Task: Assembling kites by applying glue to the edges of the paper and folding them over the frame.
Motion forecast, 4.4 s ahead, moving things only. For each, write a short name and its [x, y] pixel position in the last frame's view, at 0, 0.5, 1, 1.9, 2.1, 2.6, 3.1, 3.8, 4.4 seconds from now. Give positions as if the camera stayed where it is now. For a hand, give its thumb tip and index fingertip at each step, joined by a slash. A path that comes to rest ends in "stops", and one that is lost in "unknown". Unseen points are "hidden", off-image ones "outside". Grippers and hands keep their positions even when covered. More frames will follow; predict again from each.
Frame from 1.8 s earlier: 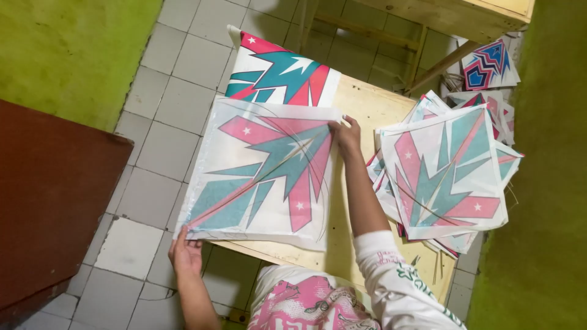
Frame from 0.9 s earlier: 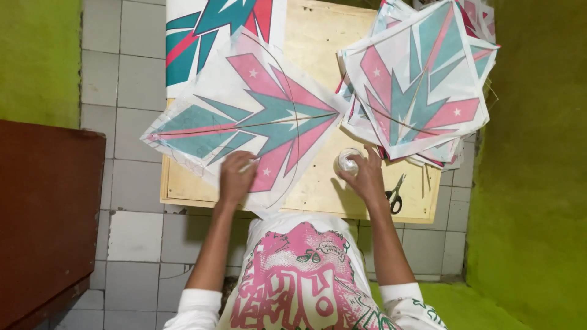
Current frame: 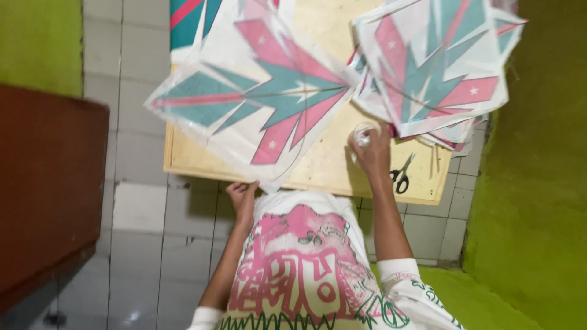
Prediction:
left hand: [260, 181]/[239, 183] [262, 190]/[248, 186] [283, 172]/[284, 167] [285, 166]/[282, 162] stops
right hand: [351, 141]/[367, 135] [330, 152]/[336, 149] [301, 164]/[305, 146] [296, 167]/[297, 152] [296, 167]/[295, 153] [298, 164]/[299, 150] [299, 164]/[300, 149] [293, 167]/[293, 154] [294, 171]/[294, 159]

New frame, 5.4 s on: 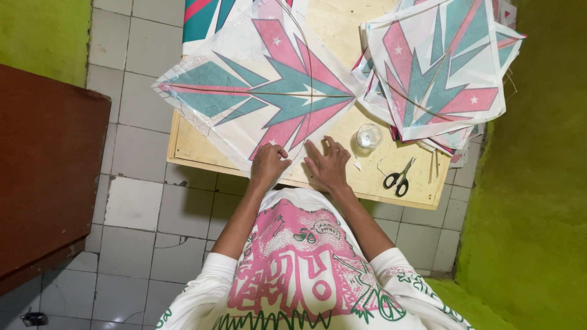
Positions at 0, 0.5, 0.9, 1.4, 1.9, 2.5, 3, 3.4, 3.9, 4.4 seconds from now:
left hand: [289, 165]/[285, 161] [290, 166]/[285, 161] [289, 166]/[285, 160] [289, 166]/[286, 160] [286, 160]/[305, 127] [288, 150]/[307, 131] stops
right hand: [306, 158]/[307, 143] [294, 162]/[300, 153] [304, 163]/[306, 149] [313, 153]/[313, 139] [356, 152]/[366, 140] [358, 147]/[367, 137] [358, 149]/[371, 135] [309, 160]/[314, 143] [303, 164]/[308, 149] [301, 164]/[306, 149]

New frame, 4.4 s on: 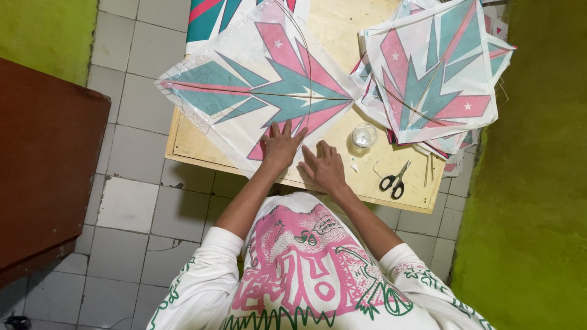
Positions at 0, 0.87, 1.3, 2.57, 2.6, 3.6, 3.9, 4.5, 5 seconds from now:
left hand: [287, 148]/[307, 131] [285, 151]/[306, 131] [284, 152]/[307, 130] [282, 155]/[306, 130] [282, 154]/[305, 130] [290, 145]/[306, 129] [296, 140]/[309, 131] [290, 144]/[309, 131] [285, 151]/[307, 128]
right hand: [299, 162]/[304, 148] [308, 153]/[313, 141] [300, 161]/[306, 145] [310, 152]/[312, 140] [311, 150]/[315, 139] [315, 164]/[318, 146] [320, 166]/[327, 147] [322, 171]/[329, 156] [322, 169]/[329, 154]

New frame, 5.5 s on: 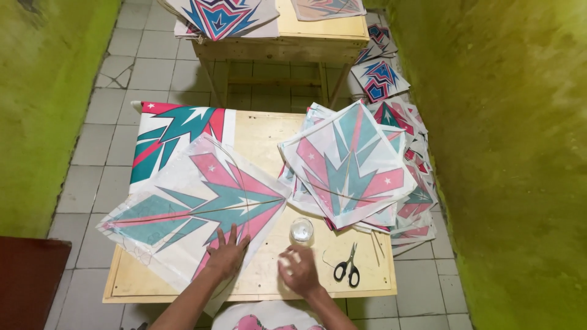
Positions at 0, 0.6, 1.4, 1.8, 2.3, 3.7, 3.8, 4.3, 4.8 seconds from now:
left hand: [225, 262]/[248, 235] [222, 261]/[248, 235] [224, 260]/[248, 235] [224, 261]/[248, 236] [221, 262]/[248, 237] [231, 274]/[250, 240] stops
right hand: [280, 261]/[282, 254] [296, 242]/[304, 240] [298, 242]/[302, 239] [297, 242]/[304, 237] [297, 241]/[303, 234] [260, 260]/[261, 241] [257, 255]/[261, 234] [255, 261]/[257, 242] [256, 261]/[257, 248]

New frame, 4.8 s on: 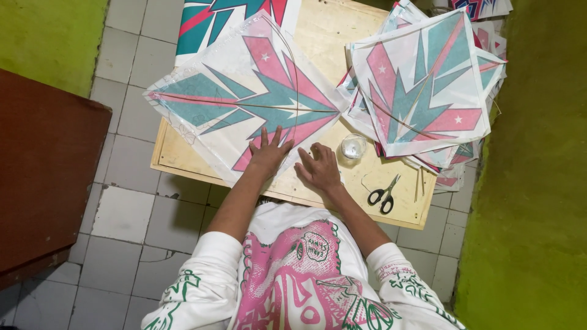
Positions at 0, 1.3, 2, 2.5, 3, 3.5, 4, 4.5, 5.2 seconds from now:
left hand: [266, 169]/[292, 143] [267, 168]/[293, 143] [268, 167]/[293, 143] [269, 166]/[293, 143] [269, 166]/[293, 143] [268, 166]/[293, 143] [270, 171]/[289, 145] [265, 182]/[267, 169] [237, 189]/[235, 173]
right hand: [298, 165]/[301, 153] [299, 162]/[303, 147] [301, 158]/[308, 141] [302, 156]/[306, 142] [303, 158]/[305, 145] [302, 159]/[303, 146] [306, 162]/[303, 147] [361, 148]/[364, 149] [346, 154]/[354, 155]

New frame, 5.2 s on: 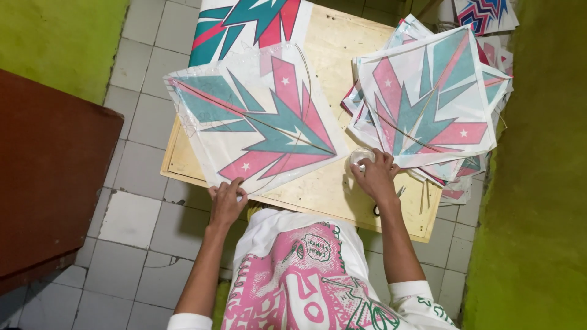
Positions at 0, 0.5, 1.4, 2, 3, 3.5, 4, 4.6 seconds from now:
left hand: [242, 196]/[242, 180] [269, 170]/[274, 159] [283, 163]/[306, 148] [283, 162]/[308, 149] [278, 162]/[305, 149] [278, 162]/[306, 149] [274, 162]/[305, 147] [279, 157]/[307, 147]
right hand: [351, 165]/[359, 166] [354, 165]/[363, 162] [305, 178]/[327, 159] [299, 176]/[326, 155] [287, 188]/[294, 174] [303, 179]/[307, 169] [346, 165]/[355, 168] [348, 169]/[360, 165]

